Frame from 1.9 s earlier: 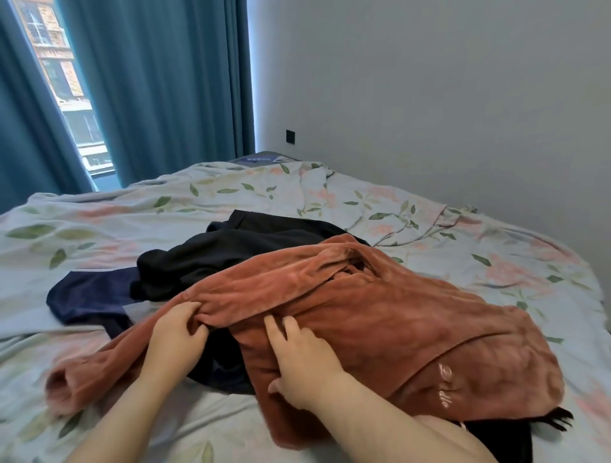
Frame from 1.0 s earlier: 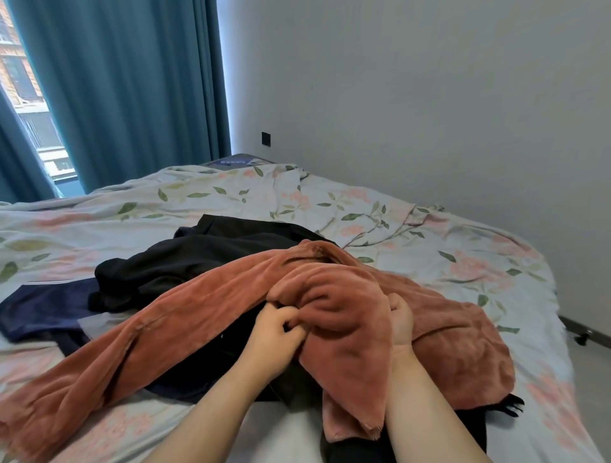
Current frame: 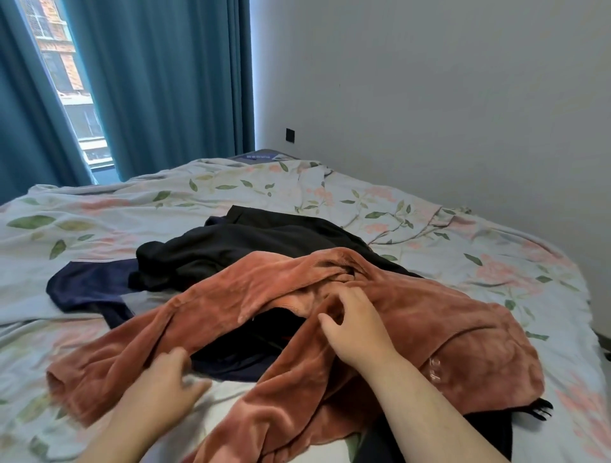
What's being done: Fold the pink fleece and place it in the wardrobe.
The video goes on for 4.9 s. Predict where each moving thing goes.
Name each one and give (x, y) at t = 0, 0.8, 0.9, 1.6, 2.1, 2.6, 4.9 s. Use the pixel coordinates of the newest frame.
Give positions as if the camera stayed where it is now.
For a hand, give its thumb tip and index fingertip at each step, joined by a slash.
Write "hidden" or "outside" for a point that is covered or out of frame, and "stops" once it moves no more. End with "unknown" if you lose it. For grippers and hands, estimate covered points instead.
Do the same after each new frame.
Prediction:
pink fleece pants: (320, 310) (296, 338) (292, 348) (297, 353) (315, 338) (312, 335) (347, 349)
left hand: (217, 388)/(191, 376) (73, 324)/(61, 328) (91, 370)/(85, 365) (103, 306)/(102, 312) (184, 359)/(160, 320) outside (176, 329)/(172, 305)
right hand: (320, 314)/(324, 305) (322, 335)/(327, 341) (322, 346)/(330, 354) (311, 297)/(308, 295) (247, 375)/(243, 331) (291, 398)/(291, 385) (244, 347)/(241, 342)

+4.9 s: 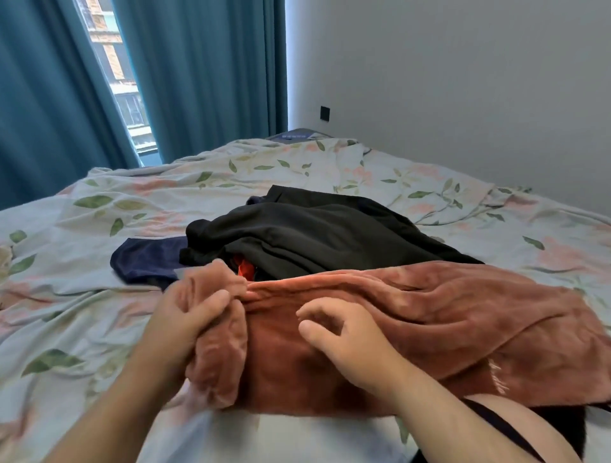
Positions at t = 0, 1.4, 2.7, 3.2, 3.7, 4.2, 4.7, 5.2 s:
pink fleece pants: (406, 329) (477, 326) outside outside (568, 358) (540, 350) (530, 348) outside
left hand: (234, 301)/(227, 280) (467, 296)/(452, 268) outside outside outside/(576, 283) (530, 313)/(490, 312) (513, 313)/(488, 317) outside
right hand: (301, 323)/(295, 318) (564, 332)/(556, 331) outside outside outside outside (589, 341)/(559, 340) outside

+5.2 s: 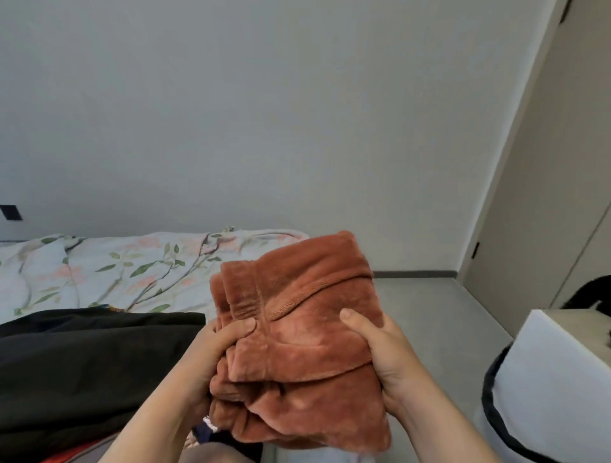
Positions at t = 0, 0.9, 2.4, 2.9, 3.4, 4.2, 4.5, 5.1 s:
pink fleece pants: (301, 344) (526, 337) (540, 41) (553, 60) outside outside outside hidden
left hand: (265, 326)/(262, 322) (470, 301)/(472, 290) (491, 42)/(503, 30) unknown
right hand: (336, 319)/(335, 307) (593, 314)/(578, 305) (585, 8)/(567, 40) (602, 28)/outside outside outside outside unknown

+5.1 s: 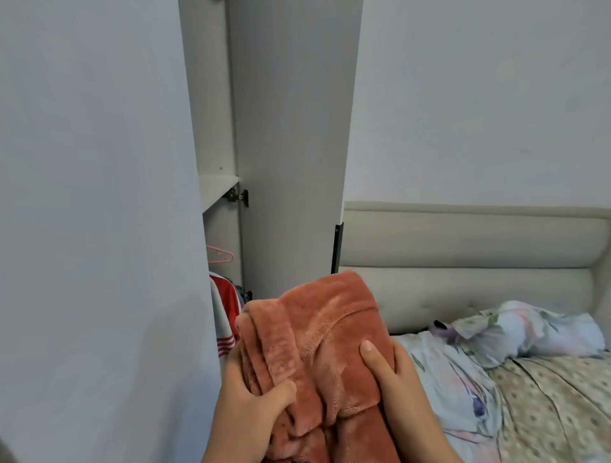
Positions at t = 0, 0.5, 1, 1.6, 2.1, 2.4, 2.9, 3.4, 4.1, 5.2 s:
pink fleece pants: (315, 368) (295, 190) (251, 115) (237, 110) (225, 138) (200, 144) (158, 145) (122, 144) (113, 141) (162, 148)
left hand: (296, 397)/(257, 330) (278, 230)/(262, 218) (251, 152)/(234, 144) (196, 116)/(174, 109) (192, 141)/(174, 138) (155, 142)/(134, 144) (116, 153)/(90, 151) (83, 153)/(58, 152) (85, 152)/(55, 151) (211, 177)/(207, 181)
right hand: (358, 346)/(365, 336) (321, 216)/(334, 207) (286, 142)/(297, 133) (223, 110)/(220, 108) (211, 135)/(202, 141) (189, 139)/(184, 134) (159, 153)/(150, 143) (126, 152)/(117, 143) (115, 150)/(108, 143) (230, 177)/(225, 169)

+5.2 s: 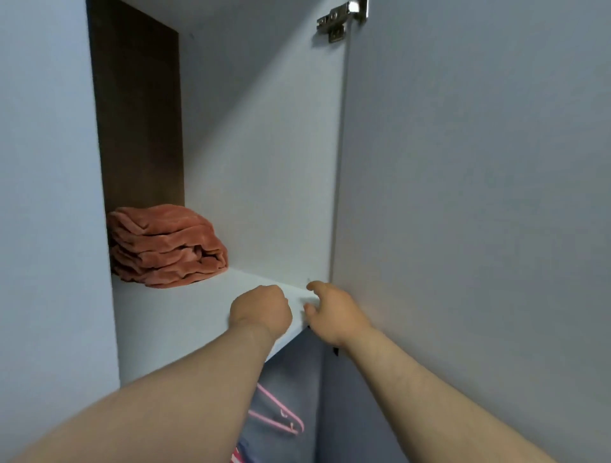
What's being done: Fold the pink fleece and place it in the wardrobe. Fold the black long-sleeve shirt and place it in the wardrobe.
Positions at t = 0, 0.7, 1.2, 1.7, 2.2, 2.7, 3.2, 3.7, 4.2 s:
left hand: (280, 298)/(276, 301) outside outside unknown
right hand: (309, 303)/(309, 284) outside unknown

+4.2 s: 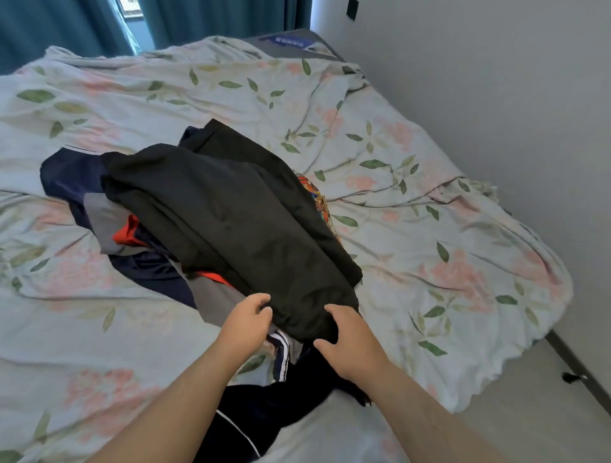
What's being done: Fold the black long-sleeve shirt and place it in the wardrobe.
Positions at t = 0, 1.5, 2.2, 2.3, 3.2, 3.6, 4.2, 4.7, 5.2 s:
black long-sleeve shirt: (243, 229) (262, 237) hidden hidden hidden hidden hidden hidden hidden
left hand: (268, 308)/(268, 293) (352, 360)/(363, 346) unknown
right hand: (314, 335)/(327, 299) (323, 269)/(317, 251) unknown

